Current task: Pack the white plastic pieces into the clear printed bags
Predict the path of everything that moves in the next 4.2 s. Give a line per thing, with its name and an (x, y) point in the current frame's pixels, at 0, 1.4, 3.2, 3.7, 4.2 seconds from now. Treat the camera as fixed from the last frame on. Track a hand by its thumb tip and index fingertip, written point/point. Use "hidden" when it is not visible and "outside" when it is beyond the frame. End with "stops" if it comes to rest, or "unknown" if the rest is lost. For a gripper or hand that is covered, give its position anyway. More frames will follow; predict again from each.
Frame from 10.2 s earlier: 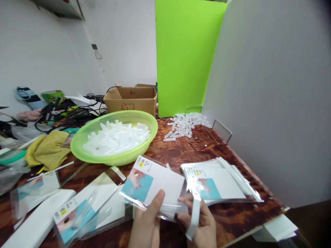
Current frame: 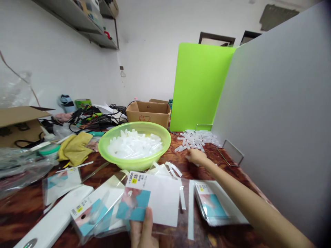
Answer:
clear printed bag: (153, 200) (158, 199) (132, 182) (132, 182) hidden
clear printed bag: (218, 202) (218, 202) hidden hidden (152, 190)
white plastic piece: hidden hidden hidden (179, 148) (179, 157)
white plastic piece: hidden hidden hidden (182, 139) (183, 149)
left hand: (144, 203)/(126, 195) (175, 200)/(153, 185) unknown

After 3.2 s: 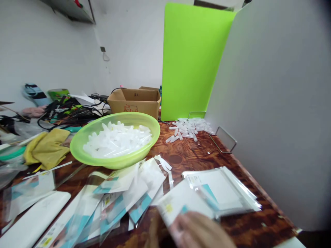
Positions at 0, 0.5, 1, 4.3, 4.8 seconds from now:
clear printed bag: hidden hidden (127, 201) (77, 219) (77, 219)
clear printed bag: (220, 190) (220, 190) (220, 190) (215, 200) (210, 201)
white plastic piece: hidden (170, 139) (168, 150) hidden hidden
white plastic piece: hidden (173, 128) (173, 141) hidden hidden

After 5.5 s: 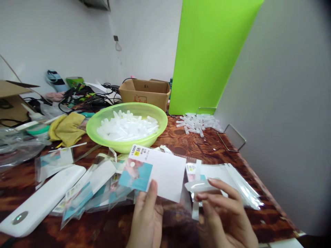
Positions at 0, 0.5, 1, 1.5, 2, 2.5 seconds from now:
clear printed bag: (157, 175) (139, 180) (138, 177) (137, 175) (142, 175) (154, 178)
white plastic piece: (201, 186) (192, 189) (179, 200) (175, 196) (180, 194) (175, 200)
left hand: (160, 181)/(157, 173) (142, 179)/(137, 174) unknown
right hand: (203, 201)/(204, 196) (191, 194)/(189, 185) (181, 205)/(185, 197) (177, 202)/(182, 197) (183, 202)/(188, 197) (179, 207)/(178, 199)

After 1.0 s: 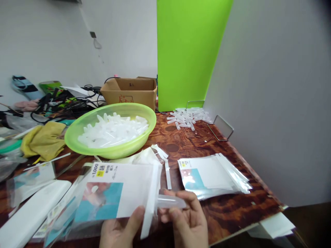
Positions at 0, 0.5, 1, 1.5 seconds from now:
clear printed bag: (126, 185) (126, 182) (131, 181) (144, 182)
white plastic piece: (170, 202) (166, 198) (173, 193) (167, 201)
right hand: (171, 208)/(176, 198) (168, 204)/(174, 197) (176, 201)/(180, 196) (171, 209)/(170, 199)

